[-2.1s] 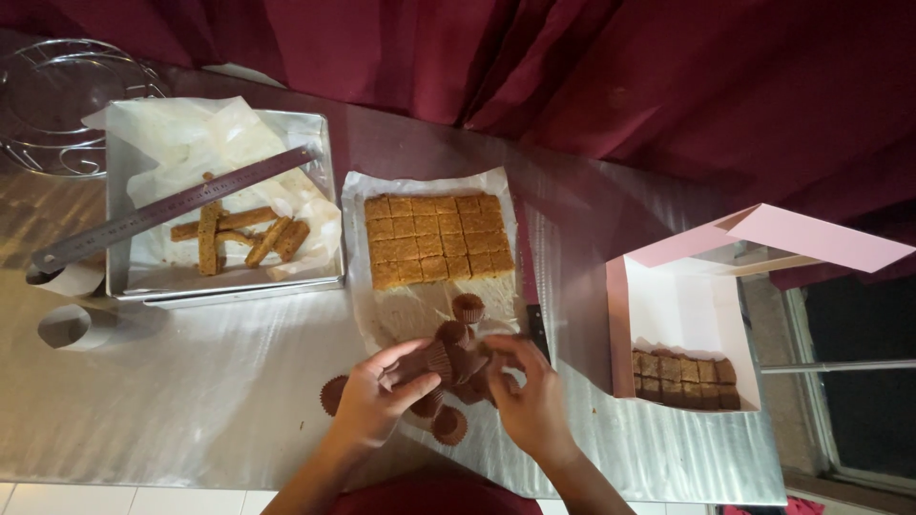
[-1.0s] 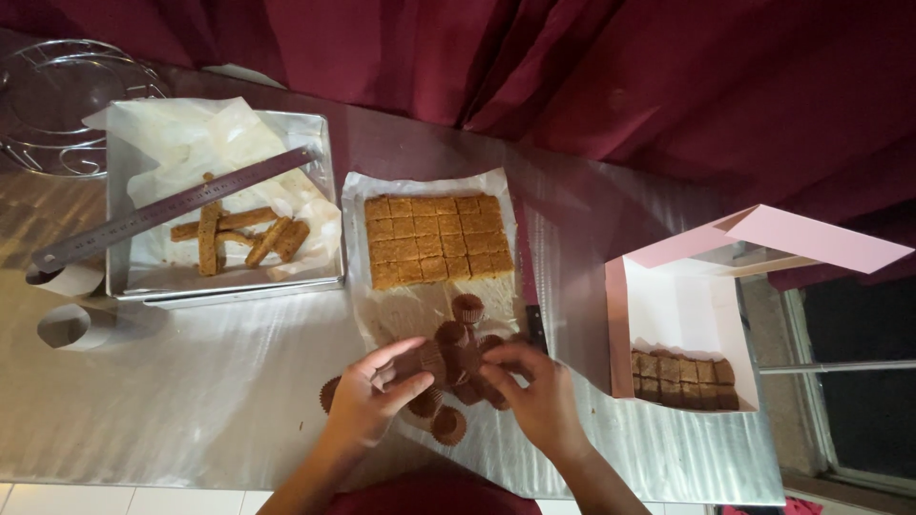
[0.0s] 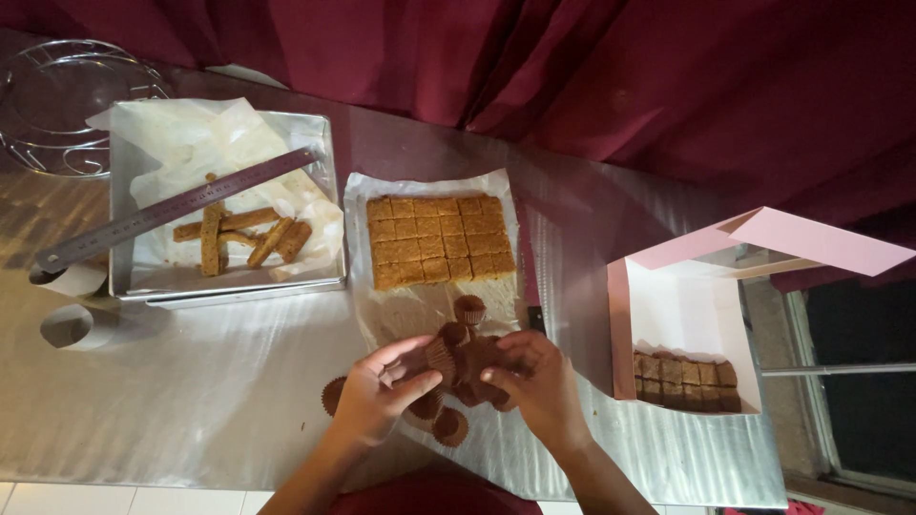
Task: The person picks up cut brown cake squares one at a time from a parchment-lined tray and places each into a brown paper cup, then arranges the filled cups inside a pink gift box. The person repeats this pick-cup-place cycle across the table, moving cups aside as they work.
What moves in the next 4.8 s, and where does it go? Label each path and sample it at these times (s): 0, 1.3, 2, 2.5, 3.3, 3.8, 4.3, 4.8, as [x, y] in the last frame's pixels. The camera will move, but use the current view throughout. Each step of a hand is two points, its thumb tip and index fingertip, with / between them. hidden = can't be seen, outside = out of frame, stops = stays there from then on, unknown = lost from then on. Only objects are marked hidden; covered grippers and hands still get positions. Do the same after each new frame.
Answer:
stack of brown paper cups: [434, 360] [402, 349] [420, 357] [290, 358] [253, 355] stops
brown cake square: [386, 276] [386, 276] [386, 276] [386, 276] [386, 276] [383, 268] [381, 296] [495, 372]
brown paper cup: hidden hidden [446, 346] [469, 351] [337, 355] [332, 357] [375, 339] [457, 379]
left hand: [435, 380]/[431, 340] [400, 368]/[395, 332] [429, 381]/[427, 338] [292, 377]/[289, 349] [327, 352]/[342, 332] [322, 356]/[333, 333] [367, 334]/[376, 316] [441, 348]/[458, 341]
right hand: [487, 373]/[498, 347] [546, 337]/[545, 329] [445, 372]/[462, 333] [472, 372]/[479, 347] [396, 307]/[380, 287] [396, 300]/[380, 291] [384, 333]/[385, 299] [483, 390]/[494, 349]

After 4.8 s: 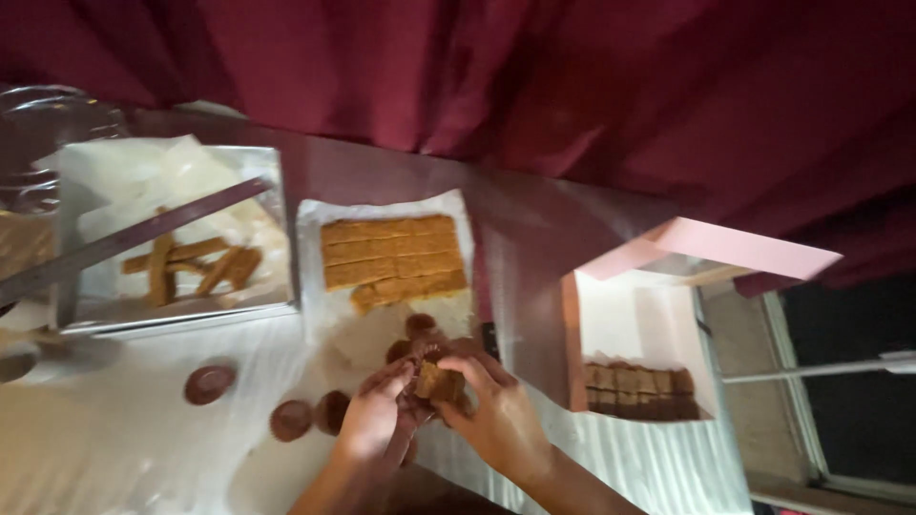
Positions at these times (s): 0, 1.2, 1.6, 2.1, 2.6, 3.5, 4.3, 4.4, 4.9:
brown cake square: [438, 382] [612, 403] [613, 401] [609, 356] [630, 364] [625, 372] [583, 350] [588, 340] [594, 351]
brown paper cup: [421, 396] [582, 401] [590, 405] [594, 359] [615, 370] [616, 375] [583, 353] [588, 343] [594, 351]
left hand: [403, 365]/[422, 358] [574, 395]/[581, 376] [575, 389]/[586, 386] [601, 367]/[599, 350] [621, 383]/[612, 346] [605, 364]/[602, 345] [393, 392]/[381, 371] [360, 388]/[356, 363] [392, 373]/[401, 358]
right hand: [437, 404]/[445, 361] [608, 433]/[628, 351] [613, 423]/[637, 354] [637, 352]/[630, 326] [625, 396]/[660, 336] [638, 388]/[642, 346] [582, 344]/[583, 323] [583, 327]/[585, 310] [432, 316]/[423, 303]

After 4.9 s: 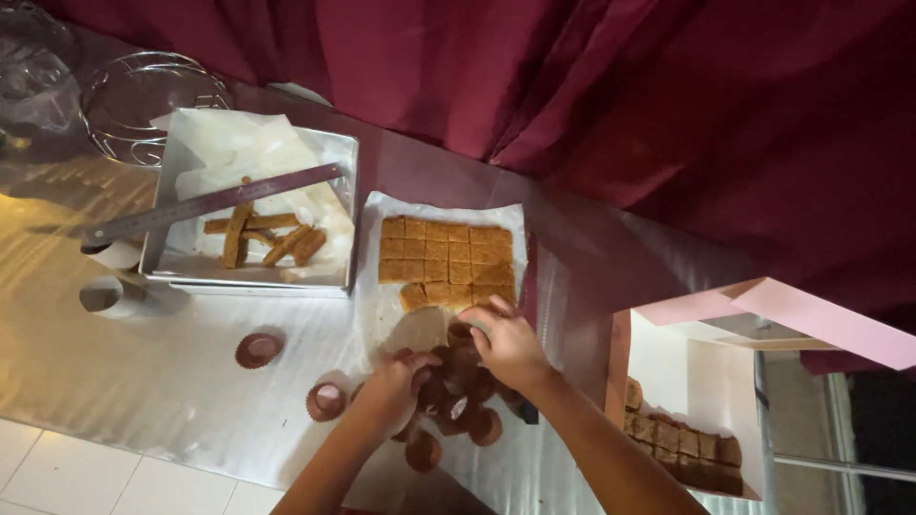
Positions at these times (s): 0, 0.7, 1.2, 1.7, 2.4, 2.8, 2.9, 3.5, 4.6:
brown cake square: [414, 296] [415, 304] [434, 354] [532, 412] [612, 451] [618, 466] [659, 488] [647, 491] [659, 393]
brown paper cup: [424, 378] [398, 366] [410, 371] [485, 403] [600, 450] [614, 454] [653, 478] [642, 489] [658, 394]
left hand: [424, 376]/[435, 363] [384, 363]/[380, 356] [411, 359]/[415, 350] [480, 387]/[493, 387] [570, 435]/[570, 428] [601, 459]/[607, 424] [631, 475]/[647, 447] [615, 474]/[624, 452] [544, 423]/[552, 420]
right hand: [471, 328]/[465, 314] [428, 307]/[411, 300] [426, 373]/[441, 335] [527, 433]/[542, 394] [627, 482]/[636, 438] outside/[686, 425] outside/[695, 427] outside/[684, 441] [655, 411]/[668, 344]

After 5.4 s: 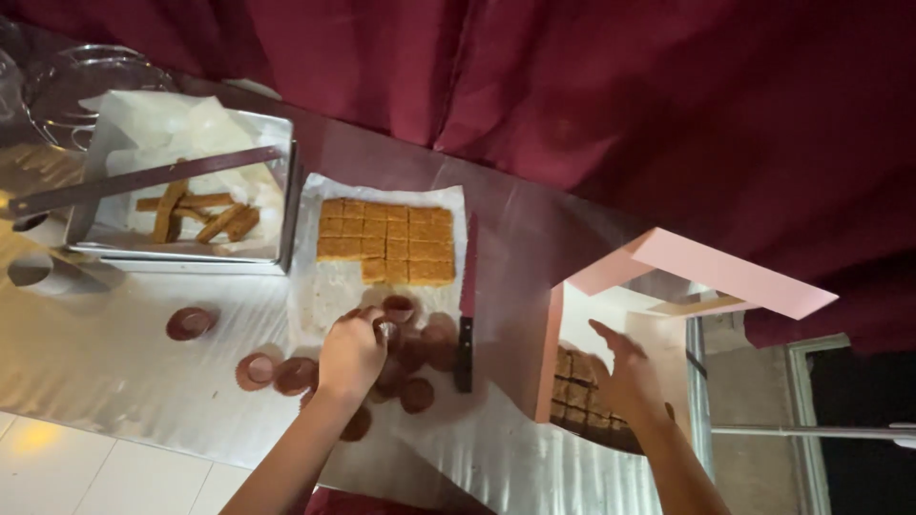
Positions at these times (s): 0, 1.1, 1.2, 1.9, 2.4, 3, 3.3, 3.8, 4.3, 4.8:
brown cake square: [374, 270] [390, 277] [392, 277] [406, 344] [495, 389] [548, 425] [565, 438] [569, 442] [584, 451] [578, 453]
brown paper cup: [384, 332] [291, 385] [300, 383] [386, 369] [489, 388] [551, 422] [568, 435] [572, 439] [596, 449] [583, 452]
left hand: [385, 326]/[383, 318] [289, 373]/[299, 361] [299, 369]/[306, 355] [385, 357]/[403, 347] [466, 368]/[491, 359] [516, 398]/[538, 401] [543, 415]/[562, 413] [543, 424]/[559, 408] [579, 436]/[586, 401] [563, 433]/[564, 407]
right hand: [590, 356]/[595, 320] [403, 289]/[380, 262] [409, 292]/[387, 267] [396, 360]/[418, 325] [500, 416]/[516, 375] [564, 452]/[582, 412] [575, 465]/[592, 424] [582, 467]/[603, 427] [571, 480]/[627, 386] [579, 476]/[625, 399]

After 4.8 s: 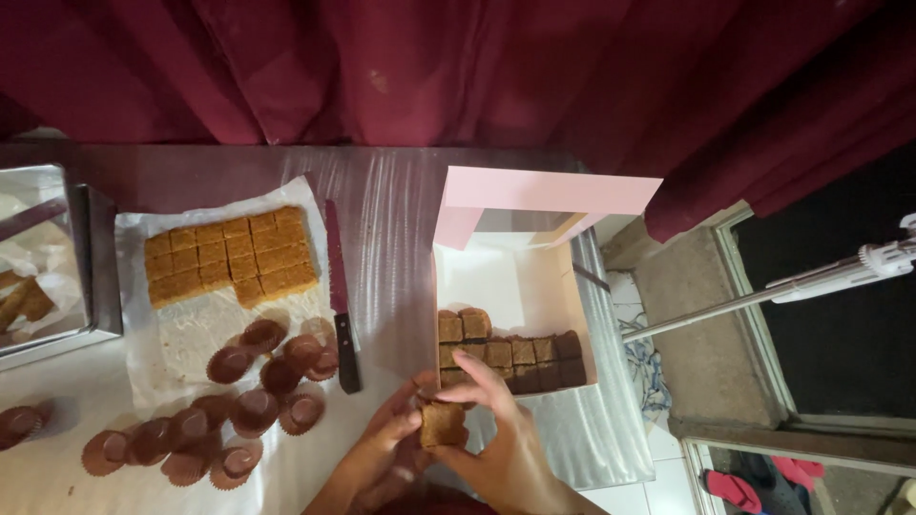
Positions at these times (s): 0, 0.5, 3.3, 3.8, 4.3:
brown cake square: [442, 423] [446, 400] hidden hidden [473, 325]
brown paper cup: [442, 423] [446, 402] hidden hidden [473, 325]
left hand: [416, 412]/[435, 376] [415, 390]/[438, 369] unknown
right hand: [437, 451]/[462, 357] [436, 432]/[460, 333] [473, 299]/[476, 258] [473, 309]/[472, 274] [252, 323]/[255, 289]

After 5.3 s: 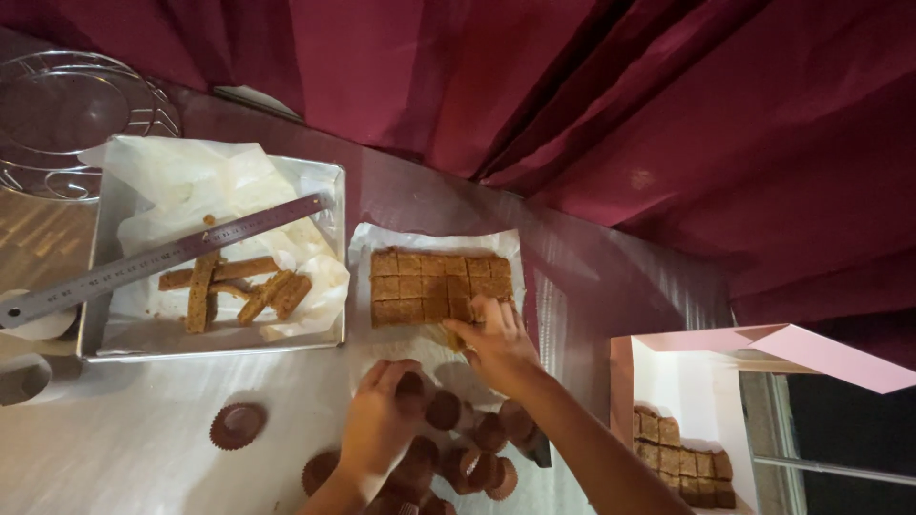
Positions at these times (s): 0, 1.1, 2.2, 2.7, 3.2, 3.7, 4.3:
brown cake square: [458, 335] [471, 346] [608, 479] outside outside outside outside
brown paper cup: [411, 388] [403, 397] [591, 477] [678, 514] [668, 513] outside outside
left hand: [413, 399]/[418, 368] [385, 395]/[400, 368] [560, 442]/[579, 434] [652, 504]/[673, 458] [619, 472]/[629, 465] [636, 472]/[640, 475] [653, 497]/[653, 480]
right hand: [469, 353]/[446, 323] [468, 371]/[471, 343] [613, 509]/[632, 465] outside/[692, 492] outside/[714, 507] stops

